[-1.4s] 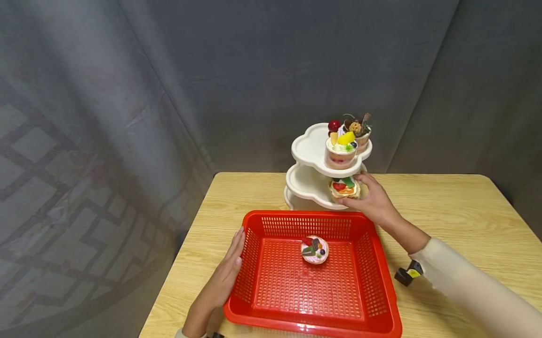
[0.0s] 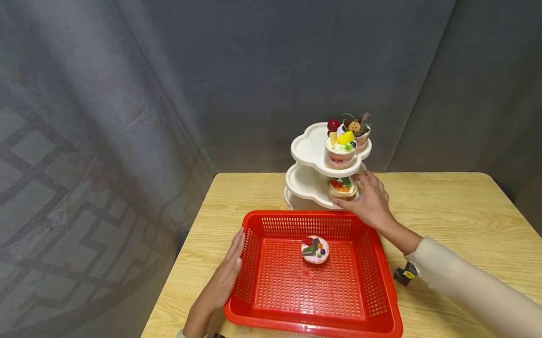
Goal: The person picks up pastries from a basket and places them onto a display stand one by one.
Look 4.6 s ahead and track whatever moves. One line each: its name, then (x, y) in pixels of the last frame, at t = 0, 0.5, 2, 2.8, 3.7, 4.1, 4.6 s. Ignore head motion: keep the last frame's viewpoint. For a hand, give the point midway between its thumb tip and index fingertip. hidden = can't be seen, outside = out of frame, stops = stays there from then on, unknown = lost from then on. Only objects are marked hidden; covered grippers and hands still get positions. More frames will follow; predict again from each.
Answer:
pink frosted pastry with berries: (315, 250) (315, 250) (315, 250) (315, 250) (313, 251) (313, 249) (318, 239)
right hand: (348, 190) (352, 191) (329, 235) (319, 252) (316, 258) (315, 254) (318, 243)

